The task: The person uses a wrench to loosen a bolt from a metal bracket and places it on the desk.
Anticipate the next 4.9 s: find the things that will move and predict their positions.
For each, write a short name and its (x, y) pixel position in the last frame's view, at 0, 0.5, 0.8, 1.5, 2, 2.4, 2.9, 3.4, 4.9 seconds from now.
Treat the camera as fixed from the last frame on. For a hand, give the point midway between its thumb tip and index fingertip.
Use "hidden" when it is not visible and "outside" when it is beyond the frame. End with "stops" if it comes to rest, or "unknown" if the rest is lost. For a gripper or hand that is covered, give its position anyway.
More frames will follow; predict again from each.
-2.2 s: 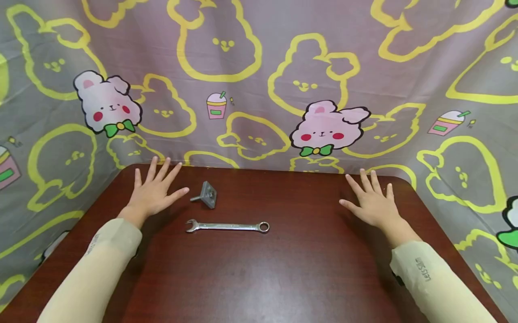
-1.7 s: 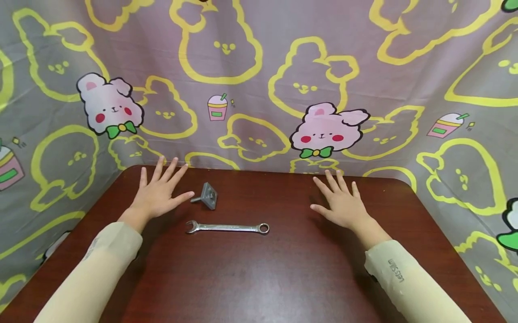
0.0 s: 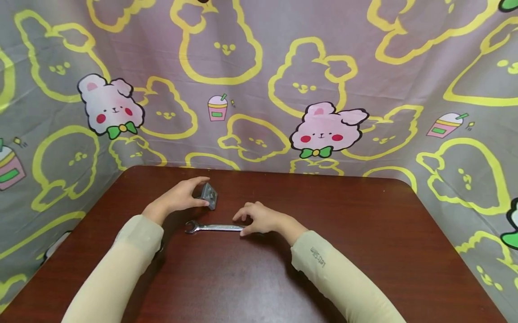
grey square metal bracket with bolt: (209, 196) (210, 196) (209, 196) (209, 197) (209, 196) (209, 190) (229, 196) (246, 197) (248, 191)
silver combination wrench: (227, 228) (227, 228) (229, 229) (232, 224) (246, 226) (257, 215) (274, 209) (285, 212) (284, 211)
left hand: (208, 191) (209, 192) (209, 192) (209, 196) (209, 196) (210, 192) (229, 198) (245, 200) (247, 193)
right hand: (236, 229) (239, 231) (242, 232) (240, 229) (257, 230) (271, 222) (283, 216) (290, 218) (285, 217)

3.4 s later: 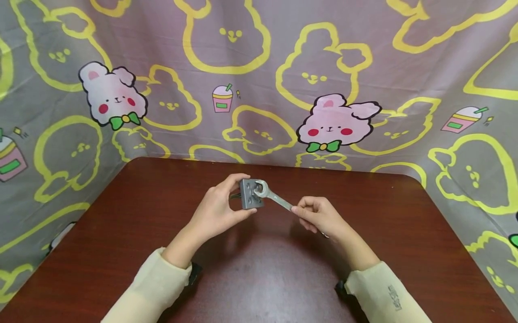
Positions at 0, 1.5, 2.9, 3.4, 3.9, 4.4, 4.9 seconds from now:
grey square metal bracket with bolt: (252, 193) (255, 187) (264, 244) (262, 233) (263, 187) (262, 176) (258, 170)
silver combination wrench: (291, 208) (291, 208) (293, 218) (303, 209) (306, 197) (299, 191) (291, 194)
left hand: (251, 196) (253, 189) (267, 242) (265, 231) (264, 191) (264, 176) (260, 170)
right hand: (296, 214) (292, 214) (297, 219) (307, 209) (311, 200) (300, 197) (293, 199)

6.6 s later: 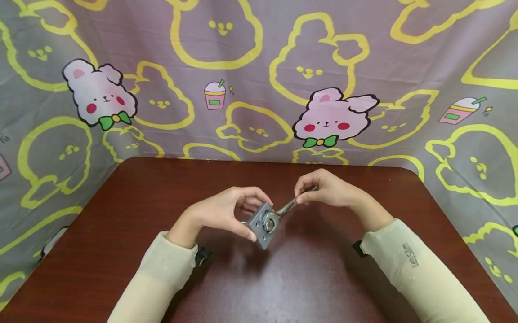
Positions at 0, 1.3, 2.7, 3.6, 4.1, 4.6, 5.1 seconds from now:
grey square metal bracket with bolt: (263, 224) (260, 219) (255, 180) (257, 186) (263, 214) (264, 237) (263, 239)
silver combination wrench: (295, 202) (310, 199) (288, 208) (289, 205) (297, 206) (297, 212) (302, 210)
left hand: (264, 223) (260, 217) (255, 183) (256, 190) (263, 213) (266, 233) (265, 234)
right hand: (297, 203) (314, 201) (287, 212) (290, 209) (299, 208) (299, 212) (305, 210)

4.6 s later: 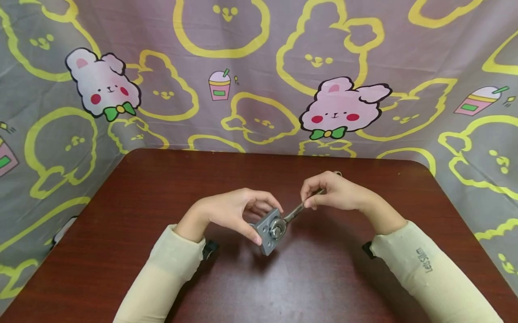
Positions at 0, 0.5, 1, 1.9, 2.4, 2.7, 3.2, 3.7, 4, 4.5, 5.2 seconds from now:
grey square metal bracket with bolt: (270, 231) (268, 233) (264, 195) (259, 178) (261, 183) (263, 191) (261, 210) (262, 229) (261, 229) (260, 212) (262, 174)
silver combination wrench: (303, 206) (308, 205) (316, 196) (300, 199) (298, 199) (299, 196) (298, 199) (296, 205) (295, 202) (308, 189) (299, 191)
left hand: (272, 227) (270, 228) (262, 194) (255, 180) (259, 183) (261, 190) (262, 208) (263, 225) (263, 226) (259, 210) (260, 177)
right hand: (305, 207) (311, 205) (317, 200) (302, 204) (300, 202) (301, 198) (301, 200) (297, 206) (297, 204) (312, 190) (300, 193)

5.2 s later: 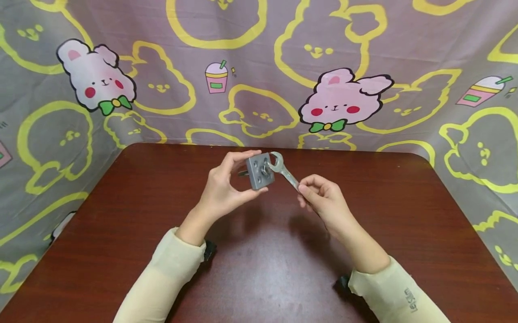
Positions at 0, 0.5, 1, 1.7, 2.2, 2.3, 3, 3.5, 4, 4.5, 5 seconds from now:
grey square metal bracket with bolt: (260, 170) (257, 166) (259, 167) (261, 190) (265, 212) (265, 216) (264, 218) (255, 190) (251, 172) (259, 175) (257, 180)
silver combination wrench: (298, 188) (291, 190) (291, 191) (296, 191) (299, 193) (299, 194) (308, 188) (315, 182) (299, 193) (293, 195) (292, 194)
left hand: (258, 174) (256, 168) (258, 169) (260, 193) (265, 213) (266, 216) (264, 216) (254, 192) (248, 175) (255, 178) (255, 182)
right hand: (299, 190) (293, 193) (292, 193) (298, 192) (301, 192) (301, 193) (309, 187) (319, 183) (300, 194) (294, 195) (292, 195)

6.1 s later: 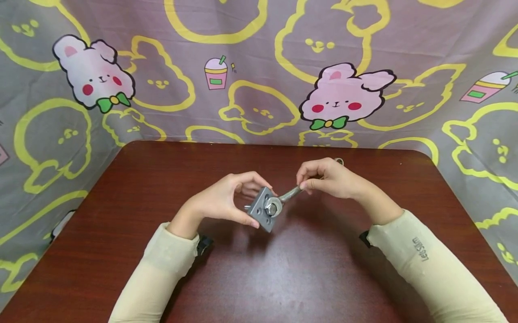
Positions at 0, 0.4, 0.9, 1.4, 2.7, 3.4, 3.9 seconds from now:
grey square metal bracket with bolt: (265, 209) (262, 216) (254, 206) (253, 169) (256, 169) (257, 200) (254, 219)
silver combination wrench: (299, 188) (293, 189) (301, 178) (308, 170) (290, 181) (293, 188) (290, 194)
left hand: (264, 208) (262, 214) (253, 203) (253, 172) (253, 172) (256, 198) (255, 215)
right hand: (300, 187) (294, 188) (301, 178) (310, 170) (290, 180) (294, 187) (290, 192)

